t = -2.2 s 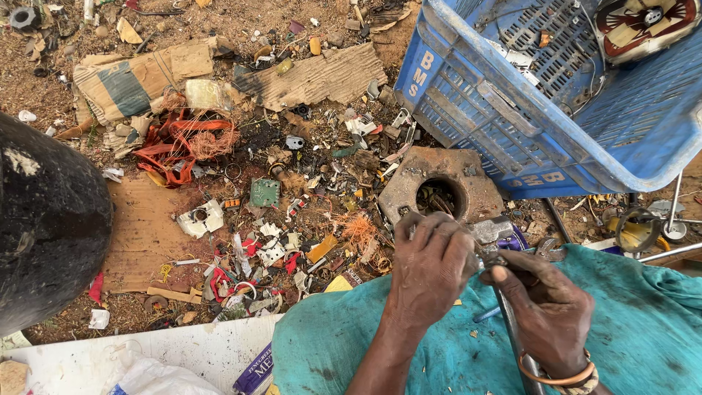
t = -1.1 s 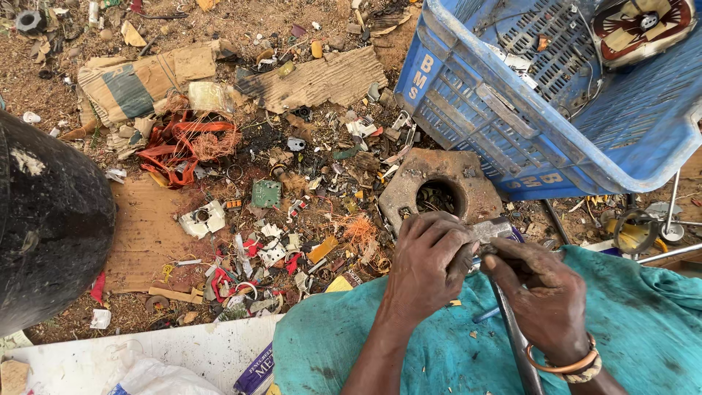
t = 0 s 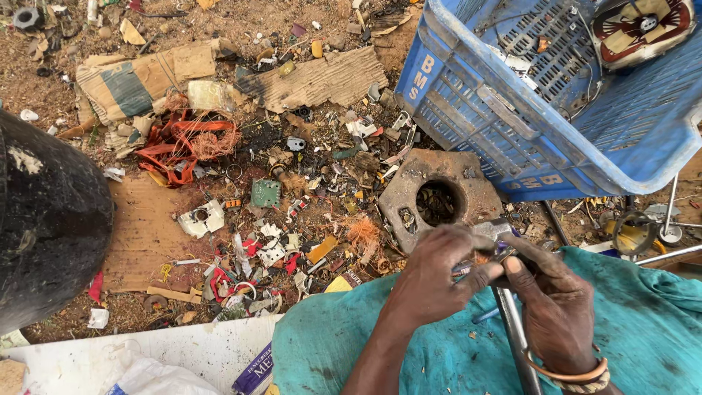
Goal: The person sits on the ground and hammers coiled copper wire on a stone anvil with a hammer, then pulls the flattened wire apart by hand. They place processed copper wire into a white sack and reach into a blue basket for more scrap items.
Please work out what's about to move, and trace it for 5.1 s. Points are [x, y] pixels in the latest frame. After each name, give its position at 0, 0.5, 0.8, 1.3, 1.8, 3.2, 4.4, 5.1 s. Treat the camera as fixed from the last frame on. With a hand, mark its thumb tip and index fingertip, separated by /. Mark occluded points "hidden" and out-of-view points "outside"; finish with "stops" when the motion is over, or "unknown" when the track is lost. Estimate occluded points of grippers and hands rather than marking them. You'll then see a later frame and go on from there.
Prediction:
small metal part with copper winding: [497, 253] [494, 257] [505, 261] [504, 266] [493, 264] [488, 258] hidden hidden
left hand: [496, 270]/[489, 242] [488, 267]/[478, 256] [486, 263]/[486, 252] [490, 277]/[490, 259] [485, 268]/[478, 264] [483, 264]/[473, 254] [368, 204]/[368, 205] [424, 208]/[426, 207]
right hand: [512, 267]/[510, 242] [513, 265]/[511, 242] [519, 267]/[514, 246] [518, 277]/[512, 257] [510, 289]/[498, 263] [504, 272]/[495, 255] [538, 254]/[526, 242] [446, 248]/[459, 183]

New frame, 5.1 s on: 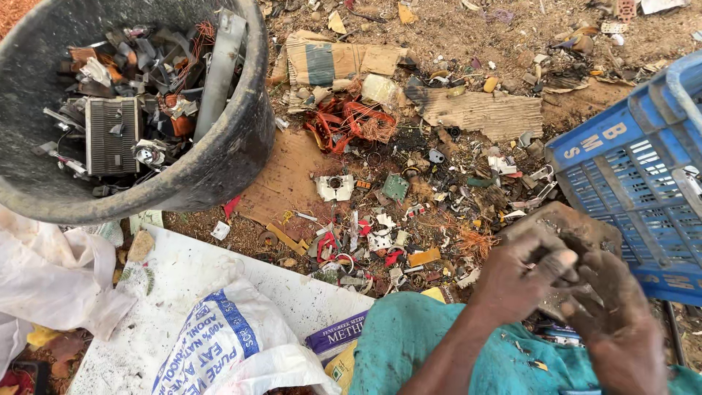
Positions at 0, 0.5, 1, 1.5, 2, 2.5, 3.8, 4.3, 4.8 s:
tangled bundle of copper wire: hidden [641, 322] [657, 250] [593, 267] [586, 282] [627, 302] [602, 292] [623, 292] [634, 303]
left hand: [566, 260]/[563, 261] [557, 275]/[562, 246] [537, 254]/[544, 270] [578, 299]/[563, 243] [552, 268]/[560, 262] [553, 254]/[548, 255] [578, 279]/[576, 280] [618, 301]/[605, 270] [603, 285]/[594, 279]
right hand: [563, 309]/[598, 254] [680, 292]/[634, 278] outside/[653, 202] [623, 248]/[605, 210] [666, 319]/[662, 257] [639, 321]/[654, 306] [620, 310]/[625, 305] [637, 310]/[647, 307] [661, 331]/[666, 297]

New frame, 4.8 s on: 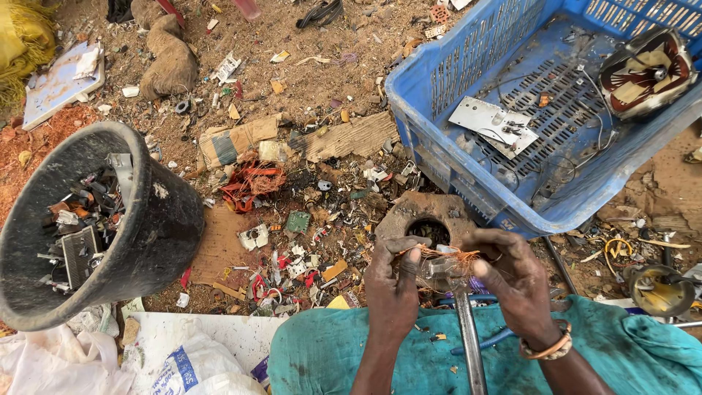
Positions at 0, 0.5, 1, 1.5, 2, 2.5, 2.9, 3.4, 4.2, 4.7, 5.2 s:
tangled bundle of copper wire: [450, 256] [456, 264] [455, 266] [465, 269] [464, 271] [459, 261] [456, 274] [458, 287] [451, 279] [463, 280] [435, 274]
left hand: [419, 249]/[417, 246] [436, 271]/[438, 255] [432, 286]/[439, 263] [443, 278]/[448, 258] [429, 260]/[419, 256] [421, 266]/[416, 255] [447, 279]/[449, 258] [434, 285]/[441, 272] [414, 265]/[405, 248] [449, 294]/[447, 270] [406, 269]/[400, 272]
right hand: [475, 271]/[477, 242] [456, 273]/[465, 255] [459, 276]/[462, 261] [462, 278]/[465, 262] [459, 281]/[463, 266] [476, 270]/[478, 262] [462, 293]/[464, 278] [462, 302]/[454, 281] [468, 291]/[467, 275] [461, 299]/[463, 273] [467, 290]/[469, 274]

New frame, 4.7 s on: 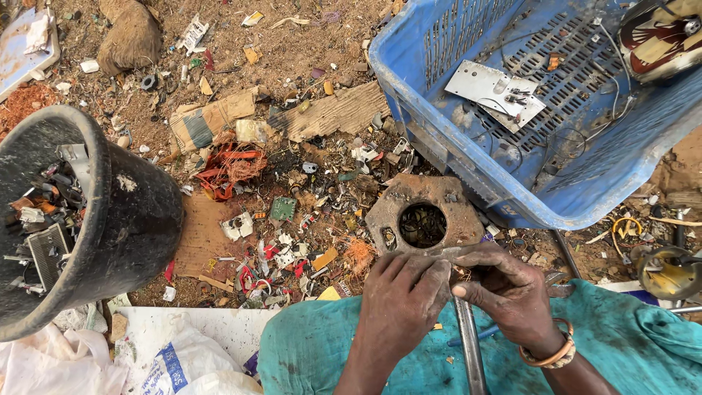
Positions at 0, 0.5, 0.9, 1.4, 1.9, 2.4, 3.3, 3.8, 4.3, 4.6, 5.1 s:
tangled bundle of copper wire: [461, 273] [430, 266] [438, 264] [454, 266] [456, 267] [462, 268] [448, 272] [462, 270] [464, 273] [462, 271] [451, 262]
left hand: [446, 290]/[444, 265] [397, 264]/[391, 267] [371, 255]/[353, 226] [443, 279]/[438, 257] [440, 267]/[427, 257] [443, 280]/[448, 264] [406, 270]/[395, 267] [447, 273]/[441, 257] [451, 271]/[440, 262] [448, 272]/[435, 263] [418, 263]/[409, 255]
right hand: [458, 291]/[460, 264] [464, 280]/[467, 264] [452, 282]/[454, 261] [454, 283]/[456, 262] [458, 282]/[463, 264] [468, 282]/[473, 259] [462, 282]/[461, 262] [463, 284]/[464, 261] [462, 283]/[465, 263] [468, 282]/[466, 262] [474, 277]/[477, 259]

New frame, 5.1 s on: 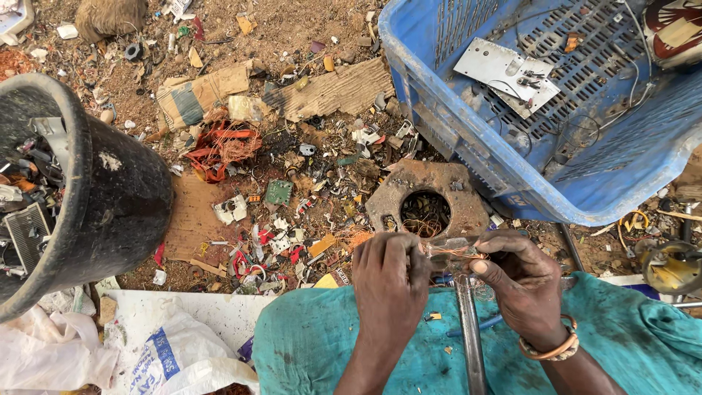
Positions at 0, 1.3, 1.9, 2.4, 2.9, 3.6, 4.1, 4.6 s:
tangled bundle of copper wire: [456, 252] [467, 264] [467, 265] [475, 273] [470, 274] [463, 277] [453, 301] [413, 263]
left hand: [422, 253]/[414, 244] [447, 258]/[435, 248] [430, 261]/[427, 259] [455, 282]/[450, 255] [466, 289]/[463, 269] [460, 287]/[449, 266] [451, 285]/[453, 271] [382, 239]/[382, 234]
right hand: [479, 268]/[483, 249] [472, 277]/[467, 257] [486, 267]/[485, 257] [474, 291]/[465, 258] [477, 284]/[468, 269] [476, 277]/[464, 265] [467, 291]/[471, 275] [478, 286]/[478, 280]

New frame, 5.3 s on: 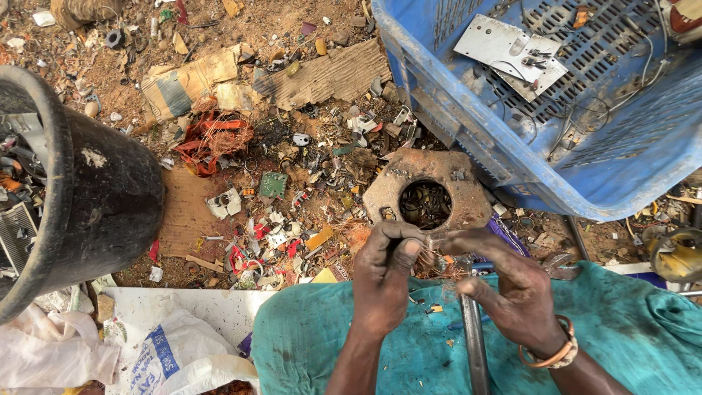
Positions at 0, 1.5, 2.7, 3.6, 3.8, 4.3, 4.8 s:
tangled bundle of copper wire: [437, 261] [419, 237] hidden hidden hidden hidden hidden
left hand: [417, 243]/[420, 241] [333, 242]/[338, 240] [319, 226]/[324, 230] [395, 238]/[402, 241] [403, 228]/[412, 229] [390, 230]/[401, 232] [376, 239]/[384, 237]
right hand: [463, 290]/[459, 249] [492, 234]/[496, 223] [518, 235]/[507, 231] [462, 267]/[470, 245] [322, 384]/[310, 358] [455, 231]/[456, 208] [464, 273]/[459, 241]

